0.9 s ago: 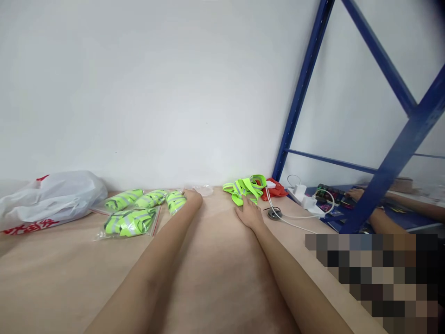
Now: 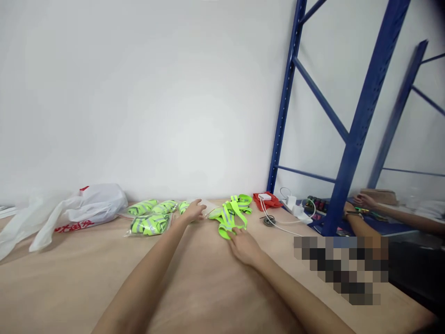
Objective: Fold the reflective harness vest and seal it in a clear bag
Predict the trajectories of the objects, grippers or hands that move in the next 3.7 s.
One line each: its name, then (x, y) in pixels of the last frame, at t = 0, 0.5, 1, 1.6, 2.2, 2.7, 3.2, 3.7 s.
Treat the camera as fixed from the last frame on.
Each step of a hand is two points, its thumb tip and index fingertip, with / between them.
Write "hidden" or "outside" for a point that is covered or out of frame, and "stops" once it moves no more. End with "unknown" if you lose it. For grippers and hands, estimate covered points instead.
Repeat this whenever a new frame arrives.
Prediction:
neon green reflective harness vest: (231, 214) (205, 257) (202, 268) (196, 258) (187, 234) (185, 238) (186, 240) (195, 243)
empty clear plastic bag: (207, 208) (198, 221) (212, 220) (209, 239) stops
left hand: (206, 206)/(201, 200) (196, 218)/(198, 214) (208, 221)/(202, 214) (177, 241)/(173, 247) (151, 208)/(150, 216) (128, 240)/(144, 223) (142, 223)/(141, 223) (193, 268)/(183, 267)
right hand: (230, 239)/(227, 233) (188, 333)/(183, 320) (216, 265)/(209, 263) (220, 240)/(222, 239) (241, 224)/(238, 219) (264, 218)/(264, 212) (264, 220)/(262, 214) (256, 227)/(254, 212)

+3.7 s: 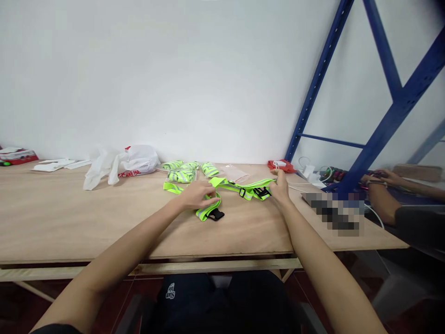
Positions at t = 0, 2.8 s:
neon green reflective harness vest: (217, 192) (201, 186)
left hand: (219, 200)/(211, 200) (96, 147)/(92, 138)

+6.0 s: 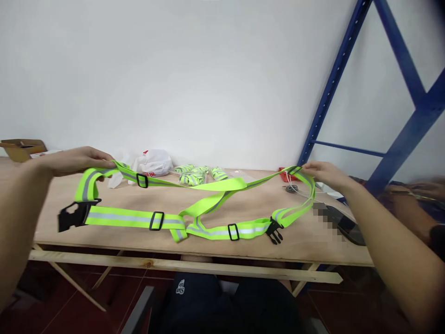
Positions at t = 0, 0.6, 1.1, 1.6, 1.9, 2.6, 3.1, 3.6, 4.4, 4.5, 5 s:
neon green reflective harness vest: (203, 202) (200, 211) (200, 210) (206, 211) (205, 210) (206, 208) stops
left hand: (116, 168)/(112, 173) (142, 190)/(138, 189) (156, 192)/(152, 194) (151, 179)/(144, 180) (156, 196)/(146, 195) (140, 185)/(138, 176) (107, 201)/(98, 198) (139, 211)/(144, 196) (184, 223)/(182, 229) (184, 222)/(181, 229) (187, 230)/(190, 214)
right hand: (297, 169)/(300, 173) (269, 180)/(268, 181) (249, 241)/(241, 228) (263, 240)/(254, 231) (262, 236)/(255, 229) (265, 230)/(258, 223) (266, 228)/(261, 222) (268, 229)/(261, 222) (253, 226)/(251, 230) (257, 226)/(255, 229) (259, 223)/(257, 225)

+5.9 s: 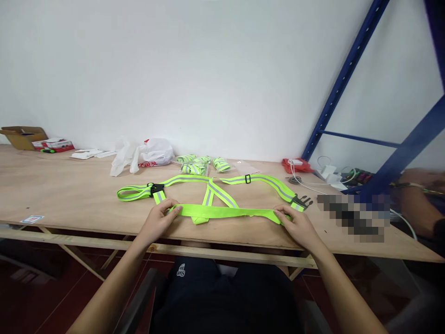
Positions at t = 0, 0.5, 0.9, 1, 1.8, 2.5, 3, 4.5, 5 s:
left hand: (182, 206)/(181, 212) (154, 220)/(171, 212) (145, 211)/(153, 195) (142, 208)/(145, 194) (121, 200)/(122, 200) (116, 210)/(122, 203) (111, 191)/(113, 185) (119, 217)/(129, 205) (129, 202)/(128, 197)
right hand: (275, 211)/(274, 215) (275, 220)/(275, 224) (275, 220)/(275, 224) (275, 219)/(276, 224) (277, 217)/(280, 221) (280, 215)/(273, 211) (270, 220)/(270, 212) (291, 218)/(287, 209) (289, 216)/(285, 208)

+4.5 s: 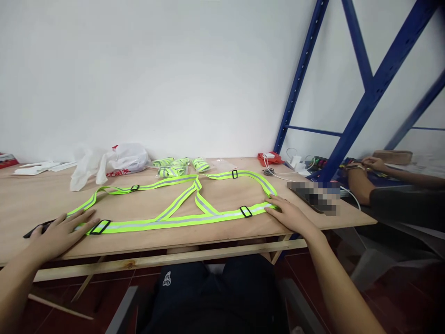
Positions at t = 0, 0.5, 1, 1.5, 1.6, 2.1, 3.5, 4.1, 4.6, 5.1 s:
neon green reflective harness vest: (195, 198) (194, 196) (194, 196) (194, 196) (196, 197) (196, 195) (199, 196) (193, 190) (195, 186) (193, 194)
left hand: (83, 238)/(97, 222) (95, 219)/(95, 213) (99, 219)/(96, 212) (193, 185)/(193, 181) (199, 185)/(197, 182) (195, 178)/(194, 180) (193, 180)/(194, 173) (177, 152)/(180, 150) (203, 127)/(202, 133) (207, 147)/(202, 145)
right hand: (265, 207)/(262, 200) (264, 206)/(260, 199) (264, 206)/(261, 199) (263, 206)/(261, 199) (263, 206)/(261, 199) (263, 206)/(261, 200) (208, 181)/(205, 176) (209, 165)/(211, 165) (205, 142)/(205, 143) (201, 150)/(204, 150)

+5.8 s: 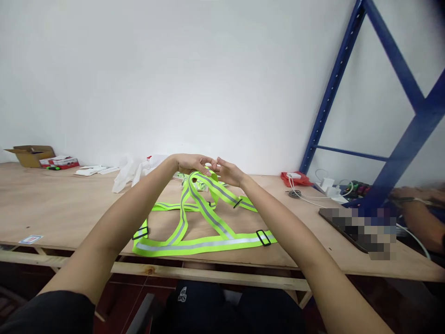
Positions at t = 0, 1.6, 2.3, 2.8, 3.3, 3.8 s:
neon green reflective harness vest: (202, 210) (215, 169) (235, 166) (232, 163) (225, 167) (233, 176)
right hand: (215, 158)/(215, 167) (214, 83)/(211, 94) (257, 82)/(253, 96) (279, 120)/(288, 123) unknown

